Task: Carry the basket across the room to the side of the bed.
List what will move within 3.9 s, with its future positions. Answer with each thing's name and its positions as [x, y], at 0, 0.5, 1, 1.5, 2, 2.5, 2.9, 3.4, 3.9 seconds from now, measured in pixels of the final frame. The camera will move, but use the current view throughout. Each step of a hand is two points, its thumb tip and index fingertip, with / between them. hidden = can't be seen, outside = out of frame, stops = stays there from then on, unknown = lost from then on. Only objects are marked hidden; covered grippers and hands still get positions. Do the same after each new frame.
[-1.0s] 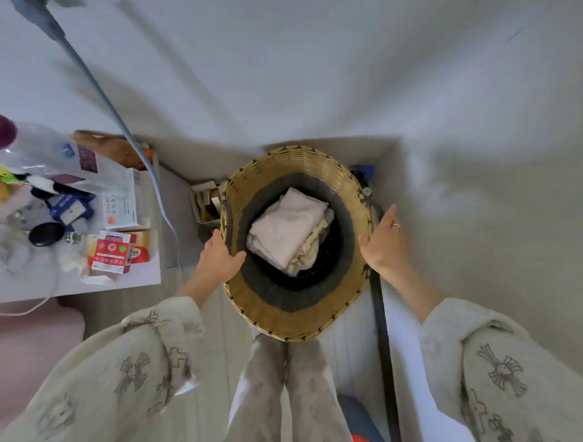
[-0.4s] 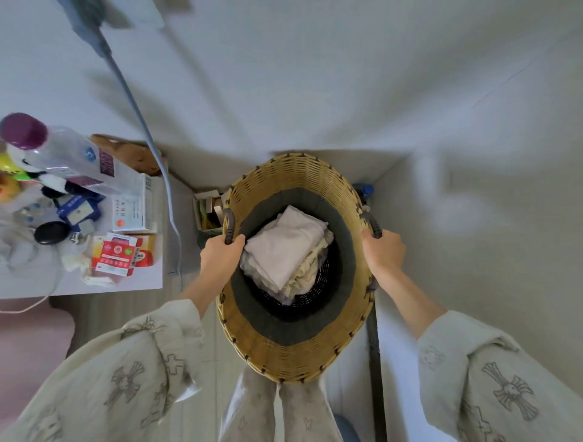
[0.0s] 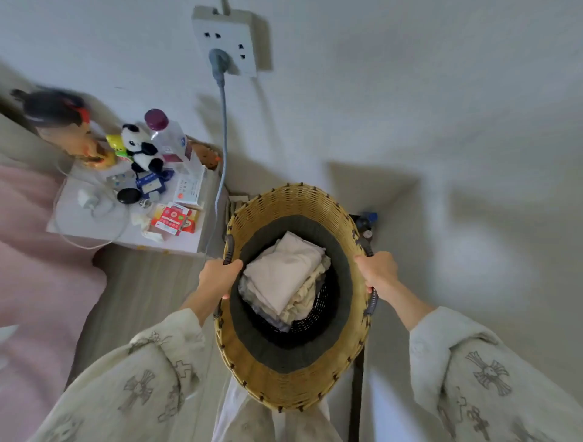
wicker laundry basket with clothes: [294, 294] [224, 428] outside outside hidden hidden hidden hidden hidden
left hand: [239, 263]/[234, 276] [113, 429]/outside outside outside unknown
right hand: [358, 258]/[366, 266] [259, 314]/[264, 322] outside outside unknown

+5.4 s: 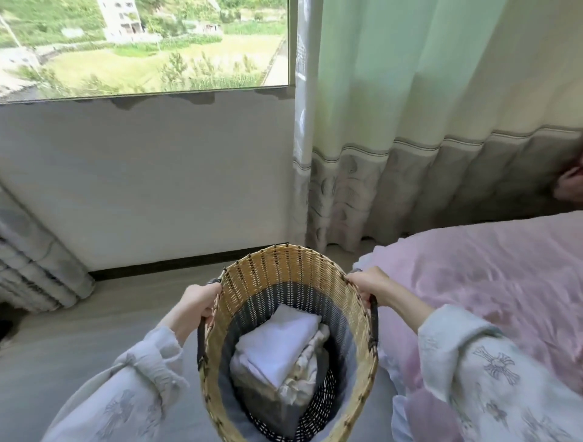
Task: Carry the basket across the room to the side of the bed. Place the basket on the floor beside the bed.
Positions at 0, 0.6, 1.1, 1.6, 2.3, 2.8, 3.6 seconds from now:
wicker laundry basket with clothes: [287, 355] [315, 200] [376, 167] [450, 150] [545, 145] outside outside
left hand: [219, 295]/[213, 295] [293, 165]/[289, 160] [368, 139]/[365, 134] [449, 130]/[445, 128] [538, 126]/[537, 122] [575, 134]/[574, 131] [570, 169]/[573, 168]
right hand: [351, 279]/[352, 286] [375, 188]/[371, 195] [430, 169]/[427, 169] [504, 151]/[502, 147] outside outside outside

